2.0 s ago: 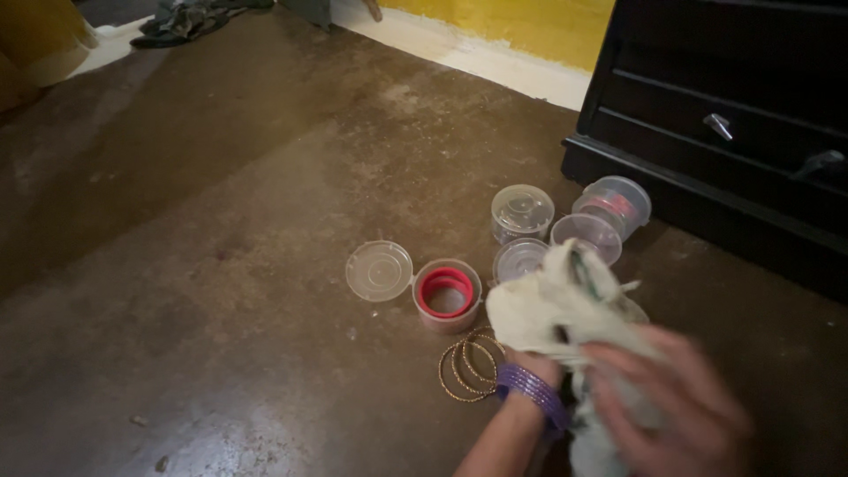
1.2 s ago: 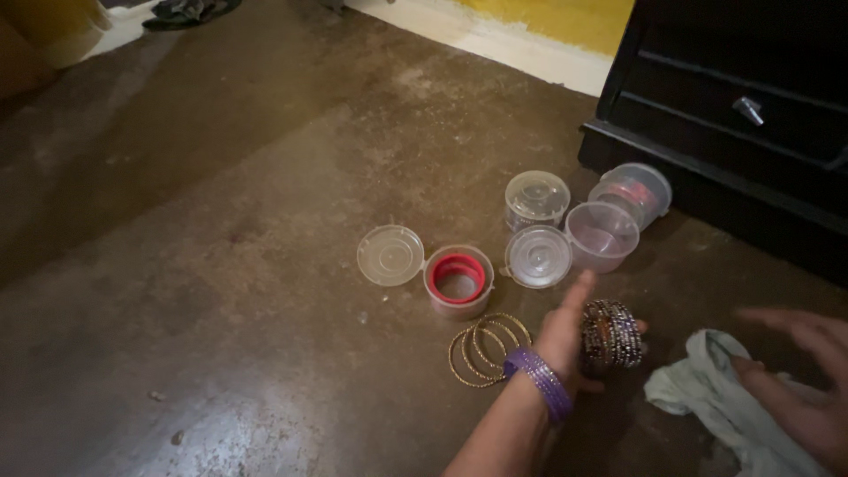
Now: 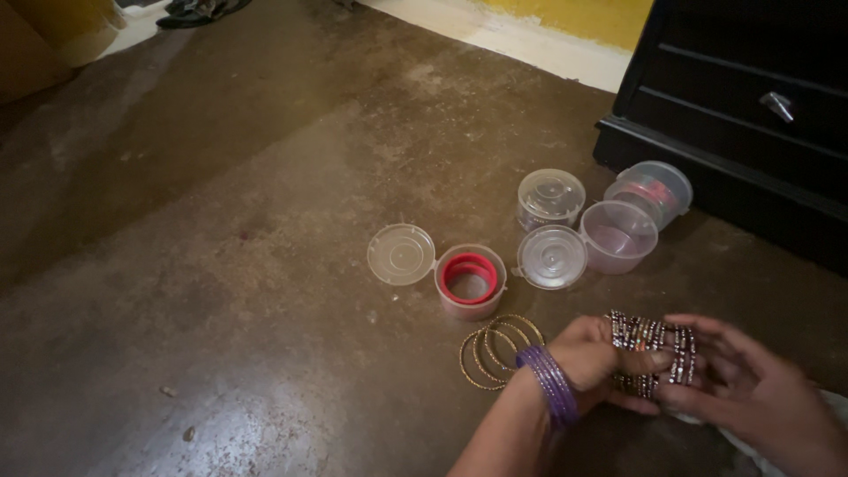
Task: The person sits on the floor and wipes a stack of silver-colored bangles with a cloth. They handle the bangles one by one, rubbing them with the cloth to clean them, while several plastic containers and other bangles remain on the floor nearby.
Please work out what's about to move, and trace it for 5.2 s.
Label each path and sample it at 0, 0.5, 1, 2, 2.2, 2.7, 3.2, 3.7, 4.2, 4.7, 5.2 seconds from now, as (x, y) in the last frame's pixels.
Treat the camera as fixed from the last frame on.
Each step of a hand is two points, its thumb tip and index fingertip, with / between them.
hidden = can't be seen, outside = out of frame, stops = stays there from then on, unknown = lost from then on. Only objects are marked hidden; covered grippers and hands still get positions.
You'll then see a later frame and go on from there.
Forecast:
stack of silver and copper bangles: (645, 355) (577, 310) (585, 322) (614, 331) (605, 334) (593, 330) (584, 322) (608, 328) (636, 330) (664, 329) (636, 338)
small set of dark silver bangles: (684, 358) (652, 287) (631, 281) (626, 289) stops
small set of silver and purple bangles: hidden hidden hidden (615, 323) (630, 326) (698, 283) (709, 299) (700, 308) stops
small set of dark silver bangles: hidden hidden hidden hidden hidden hidden hidden hidden hidden (605, 326) (559, 305)
left hand: (663, 359)/(670, 352) (605, 310)/(608, 309) (560, 271)/(588, 287) (616, 308)/(640, 302) (613, 301)/(637, 310) (585, 291)/(618, 305) (556, 267)/(615, 302) (613, 307)/(638, 306) (627, 325)/(648, 335) (617, 316)/(641, 315) (579, 326)/(569, 319)
right hand: (672, 392)/(668, 326) (633, 316)/(666, 274) (620, 308)/(644, 262) (642, 361)/(627, 296) (646, 364)/(629, 296) (687, 312)/(719, 271) (697, 329)/(713, 281) (669, 306)/(690, 244) (635, 371)/(623, 291) (650, 366)/(639, 296) (618, 374)/(635, 314)

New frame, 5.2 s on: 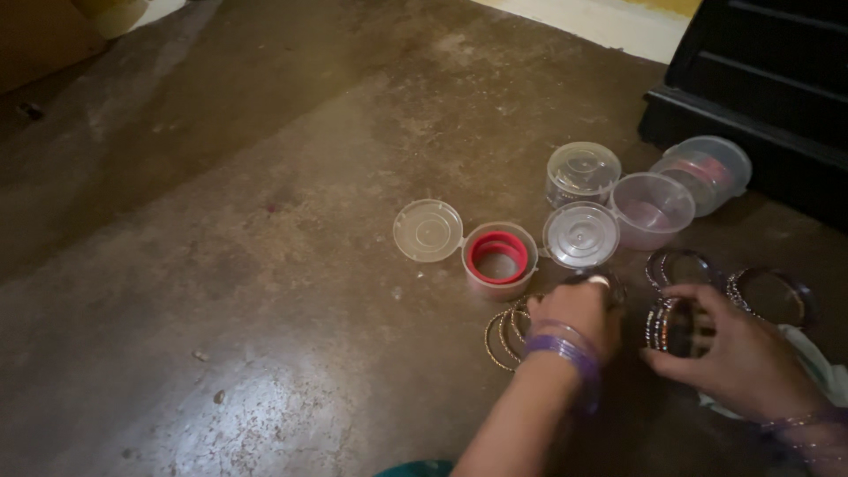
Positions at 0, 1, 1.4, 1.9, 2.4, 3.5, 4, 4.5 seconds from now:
pale cloth with green stripe: (802, 371) (802, 371) (802, 371) (802, 371) (785, 426) hidden outside outside
stack of silver and copper bangles: (676, 327) (690, 312) (699, 312) (660, 291) (648, 289) (660, 316) (668, 298) (654, 307)
left hand: (615, 311)/(604, 304) (670, 267)/(638, 270) (698, 322)/(683, 296) (670, 288)/(657, 261) (649, 267)/(640, 256) (642, 258)/(645, 303) (644, 261)/(679, 306) (642, 257)/(670, 298)
right hand: (654, 363)/(675, 302) (679, 351)/(682, 275) (686, 363)/(708, 254) (719, 339)/(760, 280) (688, 416)/(682, 381) (705, 322)/(683, 288) (678, 349)/(667, 324) (647, 377)/(653, 343)

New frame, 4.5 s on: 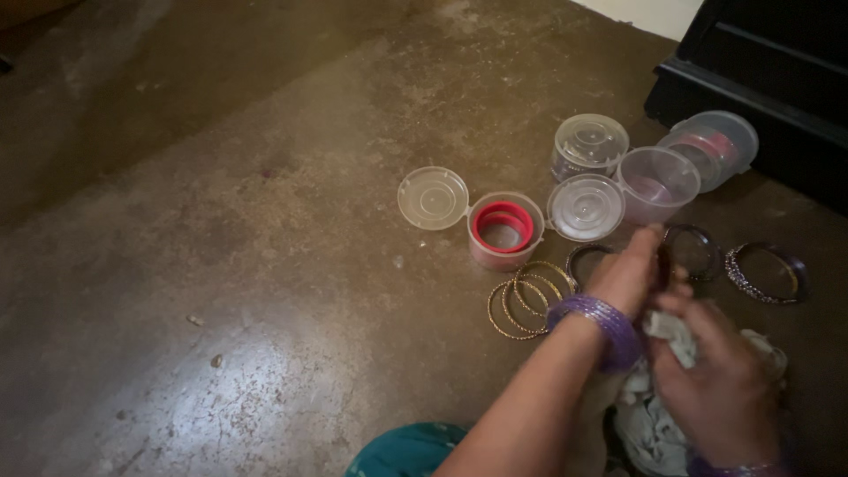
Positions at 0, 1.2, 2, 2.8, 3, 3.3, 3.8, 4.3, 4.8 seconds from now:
pale cloth with green stripe: (659, 404) (643, 402) (642, 386) (650, 396) (653, 414) (665, 439) (702, 427) outside (744, 418)
stack of silver and copper bangles: (661, 276) (655, 300) (640, 279) (628, 263) (634, 242) (639, 279) (639, 274) (637, 292) (645, 296)
left hand: (654, 224)/(677, 267) (699, 247)/(681, 265) (669, 218)/(658, 230) (654, 207)/(645, 203) (681, 242)/(657, 219) (657, 219)/(660, 235) (652, 219)/(658, 234) (650, 237)/(648, 244) (666, 247)/(662, 269)
right hand: (651, 342)/(658, 310) (657, 350)/(679, 319) (645, 311)/(658, 281) (642, 300)/(657, 272) (645, 301)/(658, 263) (649, 331)/(659, 299) (650, 337)/(654, 297) (799, 379)/(785, 330) (664, 344)/(658, 321)

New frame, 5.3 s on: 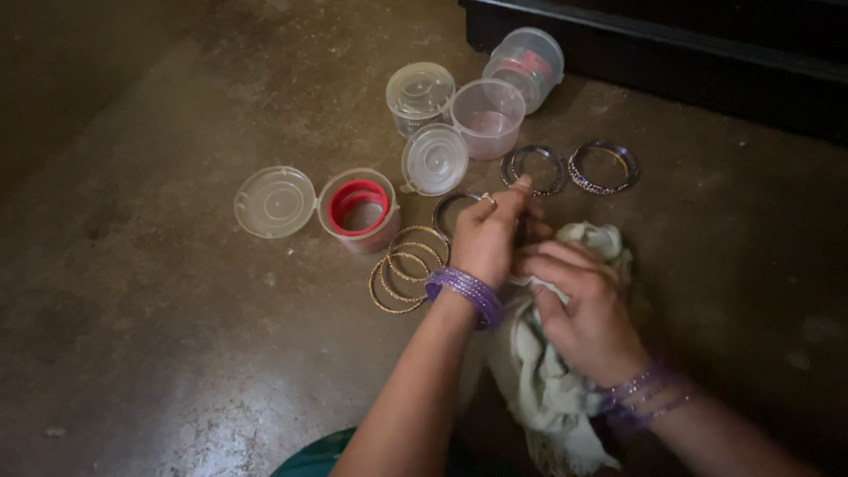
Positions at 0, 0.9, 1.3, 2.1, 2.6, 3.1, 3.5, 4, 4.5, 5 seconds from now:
pale cloth with green stripe: (550, 358) (531, 359) (537, 318) (537, 308) (534, 301) (533, 310) (522, 341) (526, 317) (524, 291) (529, 278)
stack of silver and copper bangles: (519, 232) (515, 210) (507, 204) (503, 210) (501, 204) (495, 201) (498, 205) (486, 197) (483, 197) (480, 200)
left hand: (518, 181)/(535, 214) (501, 158)/(533, 196) (479, 148)/(527, 181) (466, 153)/(518, 182) (470, 151)/(521, 178) (467, 145)/(520, 179) (456, 145)/(513, 176) (442, 144)/(503, 174) stops
right hand: (539, 284)/(522, 265) (523, 272)/(511, 243) (542, 223)/(538, 193) (543, 239)/(525, 215) (534, 217)/(530, 194) (528, 215)/(531, 190) (511, 284)/(509, 259) (524, 246)/(518, 227) (530, 218)/(525, 195) (526, 206)/(517, 175)

